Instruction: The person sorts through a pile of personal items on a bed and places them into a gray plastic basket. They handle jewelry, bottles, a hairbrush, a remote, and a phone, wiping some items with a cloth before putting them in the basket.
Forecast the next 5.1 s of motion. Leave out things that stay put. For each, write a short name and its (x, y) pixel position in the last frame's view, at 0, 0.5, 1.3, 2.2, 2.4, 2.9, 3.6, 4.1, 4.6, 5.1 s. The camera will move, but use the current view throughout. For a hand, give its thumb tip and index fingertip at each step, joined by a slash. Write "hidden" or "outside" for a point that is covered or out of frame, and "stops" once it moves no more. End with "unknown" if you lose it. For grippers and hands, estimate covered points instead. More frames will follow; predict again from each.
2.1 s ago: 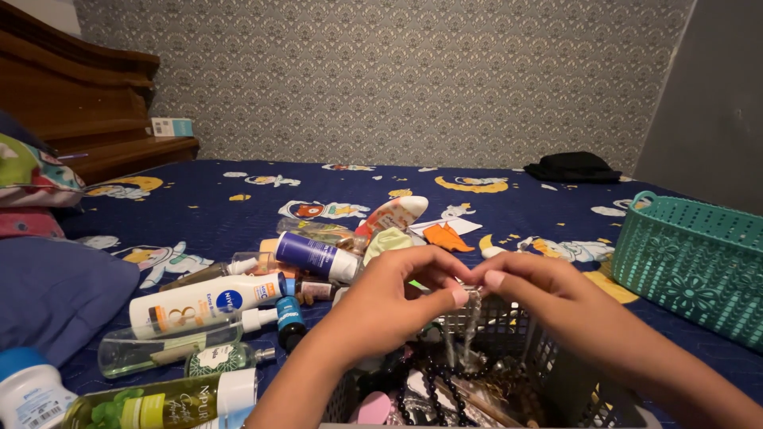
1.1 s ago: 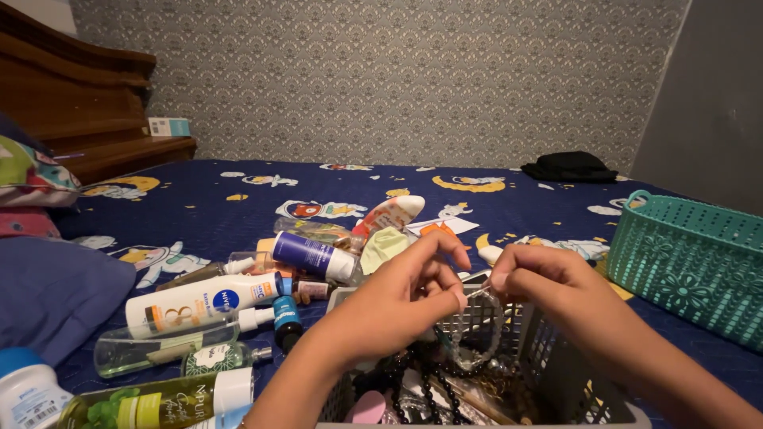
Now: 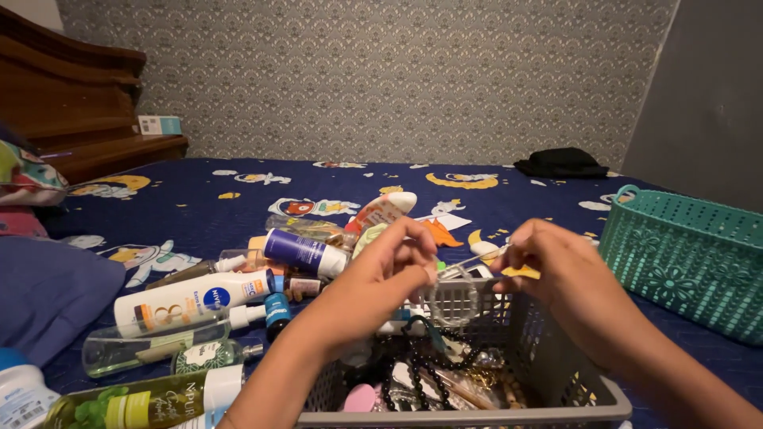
clear beaded bracelet: (454, 298) (452, 325) (478, 325) (460, 308) (454, 312) (444, 324) (441, 327) (652, 285) (663, 306) (673, 327)
left hand: (432, 277)/(436, 261) (456, 287)/(447, 271) (442, 274)/(441, 277) (414, 250)/(420, 271) (413, 248)/(431, 263) (434, 273)/(428, 273) (439, 282)/(440, 262) (414, 241)/(421, 244) (322, 186)/(367, 219) (349, 192)/(387, 230)
right hand: (521, 243)/(520, 263) (456, 305)/(451, 302) (461, 288)/(463, 294) (461, 292)/(447, 285) (451, 294)/(448, 295) (454, 316)/(441, 306) (452, 309)/(437, 287) (651, 257)/(649, 264) (516, 260)/(514, 245) (437, 287)/(411, 266)

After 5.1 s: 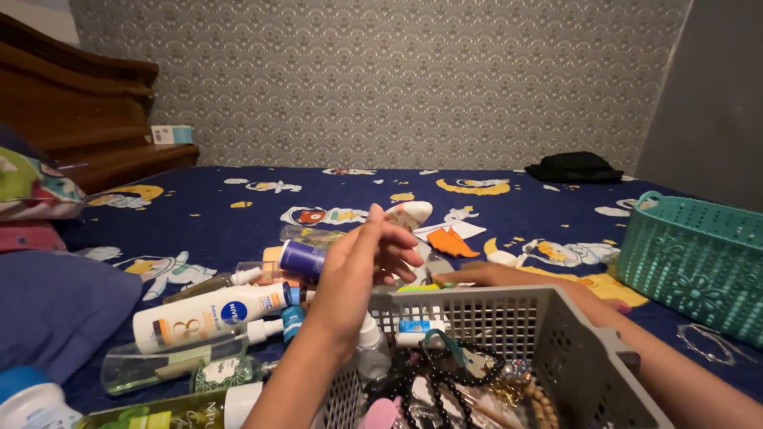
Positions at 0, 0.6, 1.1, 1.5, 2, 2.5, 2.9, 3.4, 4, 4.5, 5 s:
green and yellow comb: (417, 287) (462, 286) (496, 285) (634, 208) (535, 295) (517, 322) (506, 302) (501, 284) (507, 284) (533, 282) (490, 265)
left hand: (376, 210)/(415, 248) (373, 213)/(410, 248) (408, 230)/(427, 257) (451, 261)/(448, 277) (487, 325)/(461, 326) (479, 322)/(456, 333) (460, 272)/(467, 295) (469, 318)/(467, 258) (478, 311)/(480, 253) (463, 268)/(459, 292) (412, 238)/(417, 245)
right hand: (460, 302)/(432, 280) (444, 299)/(440, 298) (501, 299)/(509, 293) (615, 181)/(590, 225) (520, 269)/(518, 263) (553, 271)/(535, 268) (546, 252)/(534, 251) (546, 269)/(520, 249) (528, 259)/(537, 292) (542, 256)/(585, 285) (523, 273)/(527, 280)

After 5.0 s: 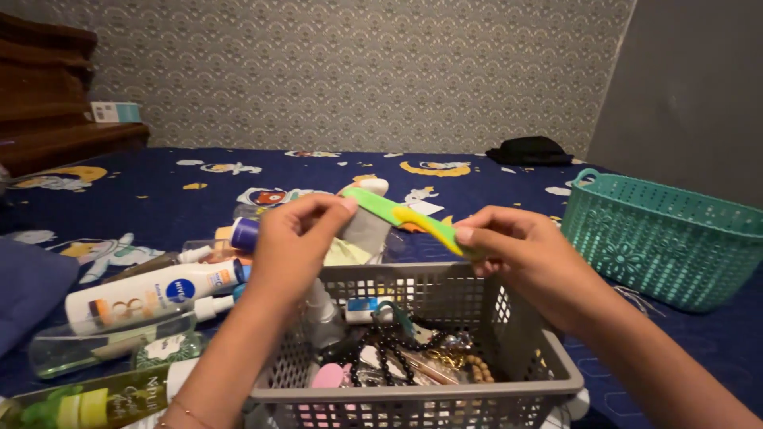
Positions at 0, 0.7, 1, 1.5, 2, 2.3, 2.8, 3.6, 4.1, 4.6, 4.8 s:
green and yellow comb: (408, 219) (400, 325) (398, 338) (399, 344) (380, 347) (380, 347) (380, 347) (380, 347) (404, 346) (412, 341) (412, 341)
red fine-tooth comb: hidden hidden hidden (286, 284) (420, 304) (408, 298) (425, 260) (420, 331) (463, 375) stops
dark dropper bottle with blue label: (240, 293) (240, 293) (240, 293) (240, 293) (240, 293) (240, 293) (240, 293) (247, 298) (261, 236) (412, 258) (406, 243)
left hand: (352, 205)/(358, 212) (335, 212)/(336, 219) (296, 296)/(300, 287) (299, 300)/(312, 271) (424, 273)/(433, 269) (416, 269)/(420, 247) (413, 269)/(413, 288) (275, 328)/(241, 293) (264, 268)/(265, 192) (395, 287)/(425, 189) (391, 273)/(405, 225)
right hand: (456, 236)/(460, 243) (422, 321)/(433, 329) (425, 335)/(428, 324) (416, 317)/(418, 313) (457, 237)/(436, 294) (419, 293)/(427, 305) (435, 262)/(431, 257) (427, 294)/(432, 310) (423, 294)/(419, 294) (435, 268)/(418, 256) (436, 267)/(411, 239)

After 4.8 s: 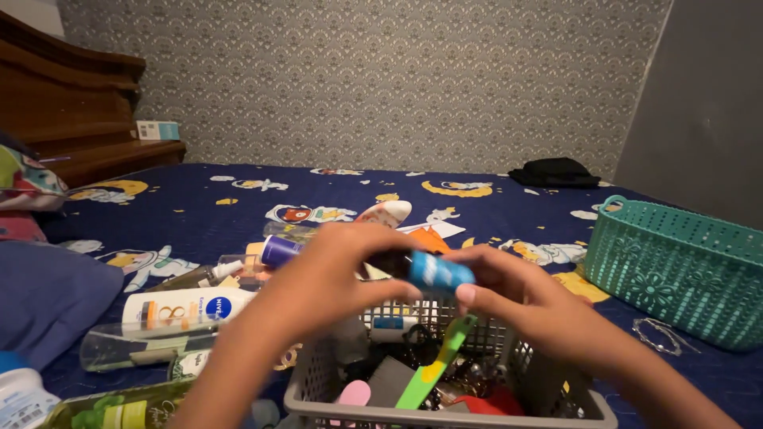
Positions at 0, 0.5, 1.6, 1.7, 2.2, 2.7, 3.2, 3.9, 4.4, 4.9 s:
dark dropper bottle with blue label: (436, 273) (271, 314) (267, 321) stops
small clear spray bottle: (351, 341) (351, 341) (254, 285) (257, 298) (261, 315) (267, 337) (275, 366) (275, 366) (275, 366) hidden
pale green cloth: (375, 257) (375, 257) (375, 257) (375, 257) (375, 257) (375, 257) (341, 265) (464, 278) (459, 282) (463, 265)
yellow-tan hair tie: hidden hidden hidden hidden hidden hidden (306, 277) (406, 258) (437, 287) (448, 295)
left hand: (417, 299)/(431, 251) (269, 332)/(261, 290) (249, 248)/(230, 254) (249, 260)/(235, 279) (337, 315)/(355, 291) (326, 314)/(329, 322) (294, 276)/(299, 278) (404, 259)/(416, 263) (421, 290)/(433, 265) (435, 287)/(453, 288)
right hand: (461, 294)/(436, 265) (457, 294)/(442, 296) (454, 301)/(443, 309) (456, 300)/(442, 308) (454, 315)/(458, 317) (445, 327)/(452, 327) (445, 323)/(451, 328) (479, 287)/(468, 258) (478, 295)/(446, 274) (478, 255)/(484, 269)

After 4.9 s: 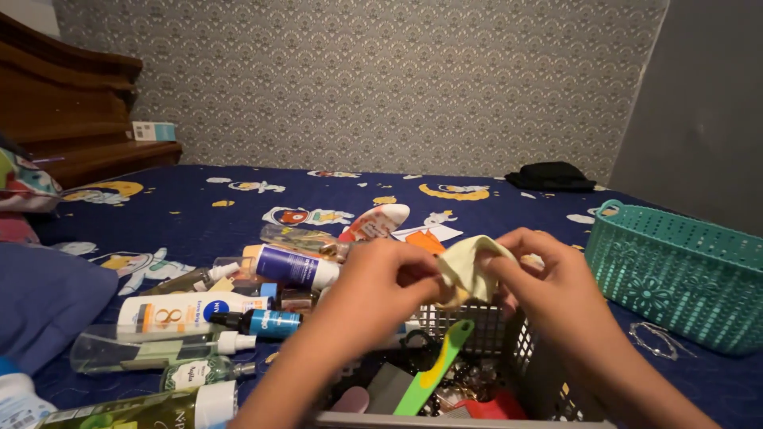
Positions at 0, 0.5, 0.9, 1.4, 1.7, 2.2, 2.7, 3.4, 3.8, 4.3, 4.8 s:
pale green cloth: (471, 268) (452, 310) (449, 327) (456, 311) (453, 318) (472, 281) (463, 283) (452, 288) (462, 296) (469, 261) (478, 273)
yellow-tan hair tie: (451, 298) (435, 278) hidden hidden hidden (456, 261) (459, 269) hidden hidden (452, 277) (444, 270)
left hand: (438, 290)/(456, 291) (444, 293)/(438, 283) (440, 298)/(443, 302) (448, 307)/(454, 304) (439, 296)/(452, 293) (447, 277)/(440, 274) (449, 301)/(470, 259) (441, 271)/(443, 269) (448, 280)/(452, 285) (457, 298)/(444, 263) (458, 291)/(436, 262)
right hand: (480, 258)/(487, 272) (464, 276)/(460, 263) (454, 292)/(457, 319) (457, 284)/(471, 316) (455, 286)/(472, 315) (479, 267)/(465, 283) (465, 282)/(454, 299) (454, 297)/(447, 298) (463, 291)/(463, 315) (473, 270)/(458, 298) (477, 268)/(499, 297)

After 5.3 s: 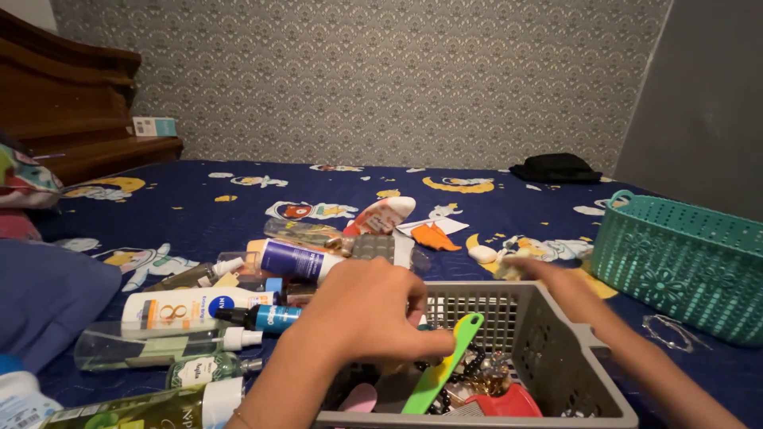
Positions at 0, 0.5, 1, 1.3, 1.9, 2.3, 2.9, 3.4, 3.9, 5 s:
pale green cloth: (513, 265) (523, 279) (528, 236) (512, 178) (499, 256) (494, 237) (466, 298) (472, 299) (444, 313) (449, 285)
yellow-tan hair tie: (393, 320) (338, 374) stops
white remote control: hidden (462, 277) (490, 260) (460, 210) (457, 300) (437, 266) (429, 265) (431, 271) (424, 265) (442, 296)
left hand: (441, 342)/(400, 334) (434, 304)/(403, 307) (438, 291)/(405, 302) (419, 216)/(426, 269) (455, 277)/(456, 273) (431, 263)/(426, 243) (427, 266)/(426, 236) (431, 269)/(432, 251) (423, 262)/(428, 238) (431, 255)/(450, 234)
right hand: (514, 295)/(505, 261) (519, 293)/(513, 276) (531, 260)/(533, 246) (523, 234)/(530, 226) (522, 250)/(502, 237) (517, 237)/(507, 229) (469, 293)/(467, 287) (483, 280)/(484, 283) (450, 308)/(456, 314) (471, 296)/(474, 301)

